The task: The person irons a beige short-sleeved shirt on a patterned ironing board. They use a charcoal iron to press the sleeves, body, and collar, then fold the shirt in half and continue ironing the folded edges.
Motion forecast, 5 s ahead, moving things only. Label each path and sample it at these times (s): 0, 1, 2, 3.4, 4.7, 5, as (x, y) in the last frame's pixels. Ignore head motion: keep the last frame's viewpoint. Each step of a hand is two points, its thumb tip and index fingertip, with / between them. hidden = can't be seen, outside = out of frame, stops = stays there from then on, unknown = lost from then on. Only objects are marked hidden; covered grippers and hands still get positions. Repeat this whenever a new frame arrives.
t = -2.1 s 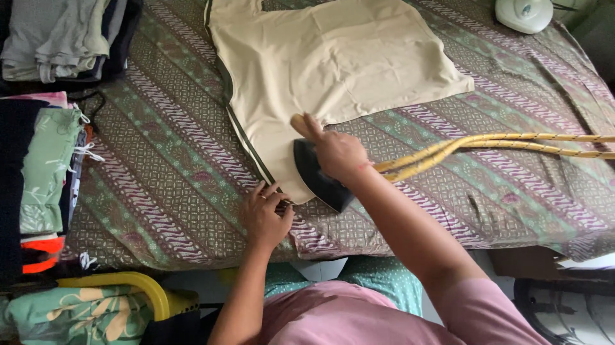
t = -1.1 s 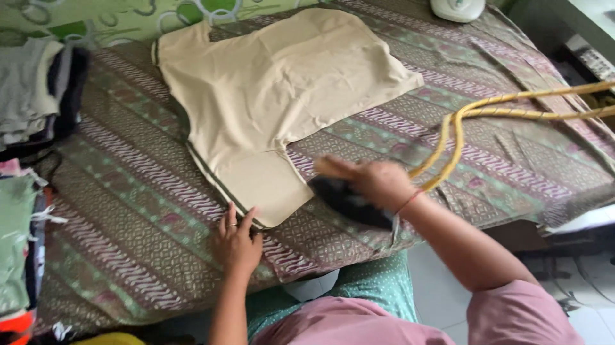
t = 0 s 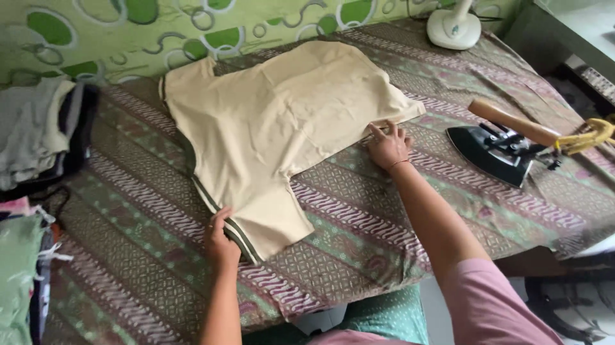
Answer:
beige short-sleeved shirt: (283, 125) (276, 185) (299, 189) (296, 208) (289, 133) (290, 169)
left hand: (230, 223)/(234, 213) (160, 316)/(163, 302) (187, 238)/(180, 242) (158, 289)/(154, 274) (185, 217)/(170, 213) (175, 274)/(161, 266)
right hand: (371, 143)/(369, 126) (417, 162)/(414, 155) (434, 183)/(440, 168) (471, 195)/(471, 186) (437, 143)/(440, 132) (442, 176)/(444, 157)

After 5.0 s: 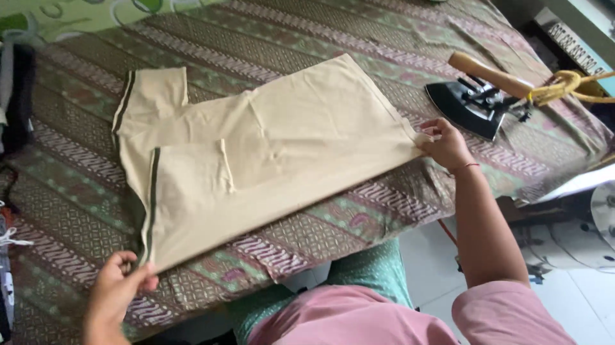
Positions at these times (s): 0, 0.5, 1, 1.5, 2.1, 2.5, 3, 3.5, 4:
beige short-sleeved shirt: (264, 149) (262, 159) (267, 161) (268, 168) (268, 163) (271, 161) (269, 164) (267, 160) (268, 157)
left hand: (152, 265)/(136, 259) (241, 221)/(245, 202) (256, 203)/(248, 193) (275, 245)/(256, 223) (160, 277)/(141, 280) (160, 264)/(146, 271) (158, 268)/(147, 277) (161, 273)/(151, 278) (150, 271)/(147, 280)
right hand: (419, 147)/(421, 128) (388, 145)/(376, 132) (386, 137)/(390, 123) (422, 153)/(432, 141) (400, 153)/(404, 127) (390, 146)/(391, 130) (402, 143)/(406, 139) (419, 145)/(420, 150) (422, 147)/(422, 149)

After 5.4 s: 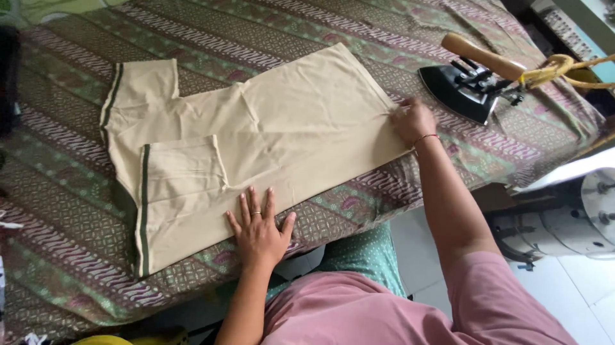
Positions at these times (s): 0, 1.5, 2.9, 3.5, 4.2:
beige short-sleeved shirt: (259, 149) (276, 167) (268, 162) (258, 168) (249, 148)
left hand: (294, 216)/(270, 191) (125, 160)/(115, 165) (210, 109)/(203, 110) (233, 131)/(224, 110) (285, 152)/(269, 128)
right hand: (390, 118)/(403, 103) (353, 90)/(360, 72) (346, 53)/(353, 53) (359, 79)/(360, 77) (351, 73)/(354, 70)

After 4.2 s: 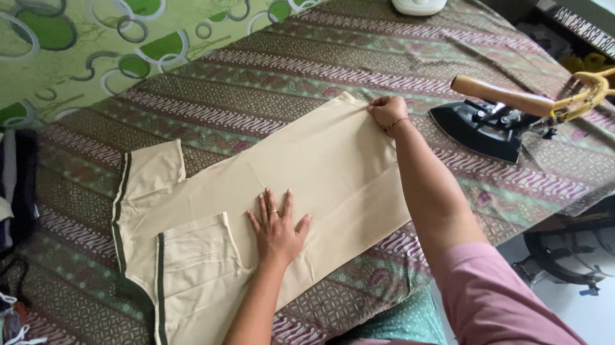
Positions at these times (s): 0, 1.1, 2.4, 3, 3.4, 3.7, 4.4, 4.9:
beige short-sleeved shirt: (269, 211) (269, 210) (263, 206) (262, 209) (269, 215) (258, 221) (269, 223) (270, 221)
left hand: (309, 217)/(288, 193) (317, 224)/(317, 202) (316, 216)/(291, 191) (315, 214)/(291, 189) (304, 215)/(297, 201) (318, 232)/(312, 218) (347, 278)/(335, 246) (321, 287)/(300, 260)
right hand: (367, 112)/(369, 108) (348, 100)/(353, 94) (340, 101)/(346, 95) (372, 131)/(381, 130) (398, 152)/(409, 136) (405, 178)/(417, 167) (419, 175)/(434, 154) (395, 192)/(414, 164)

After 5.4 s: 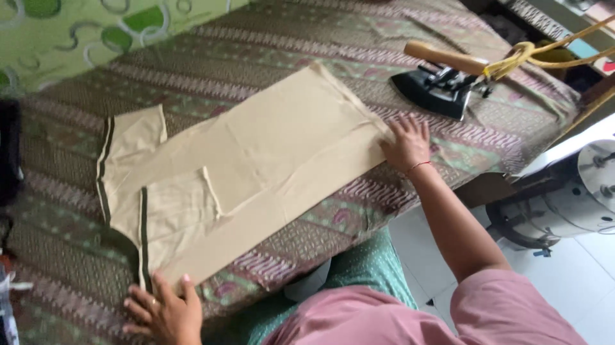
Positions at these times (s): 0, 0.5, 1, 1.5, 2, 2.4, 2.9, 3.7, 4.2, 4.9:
black iron with wooden handle: (439, 88) (435, 91) (431, 112) (379, 154) (378, 130) (376, 143) (366, 144) (349, 162) (342, 169) (326, 165)
left hand: (191, 278)/(156, 271) (270, 236)/(240, 217) (271, 233)/(242, 215) (267, 236)/(239, 218) (266, 238)/(237, 218) (274, 222)/(249, 209) (282, 185)/(276, 180) (280, 185)/(275, 184) (278, 186)/(276, 183) (265, 190)/(261, 189)
right hand: (381, 139)/(392, 118) (426, 70)/(443, 60) (430, 91)/(446, 87) (400, 128)/(403, 115) (376, 100)/(379, 100) (370, 124)/(373, 122) (357, 129)/(362, 123) (337, 148)/(342, 142) (330, 153)/(336, 148) (314, 146)/(320, 145)

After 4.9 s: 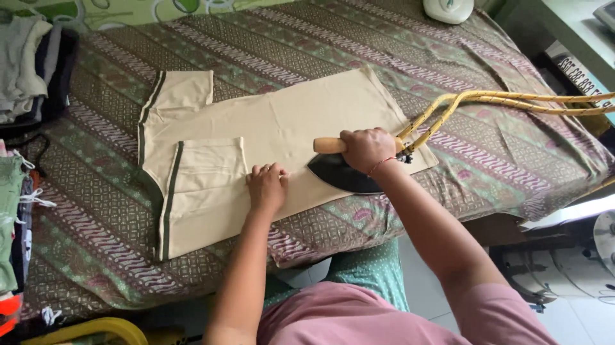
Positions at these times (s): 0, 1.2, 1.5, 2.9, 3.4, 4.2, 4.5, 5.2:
black iron with wooden handle: (353, 167) (336, 180) (324, 184) (307, 193) (295, 197) (290, 198) (285, 211) (272, 217)
left hand: (287, 178)/(283, 176) (257, 201)/(240, 182) (252, 201)/(239, 182) (187, 219)/(160, 213) (168, 228)/(155, 229) (165, 241)/(151, 255) (166, 245)/(146, 255) (163, 249)/(142, 246)
right hand: (347, 146)/(352, 146) (326, 161)/(333, 161) (312, 162)/(320, 164) (299, 179)/(298, 172) (287, 181)/(287, 176) (282, 182)/(281, 177) (282, 195)/(269, 185) (258, 212)/(249, 188)

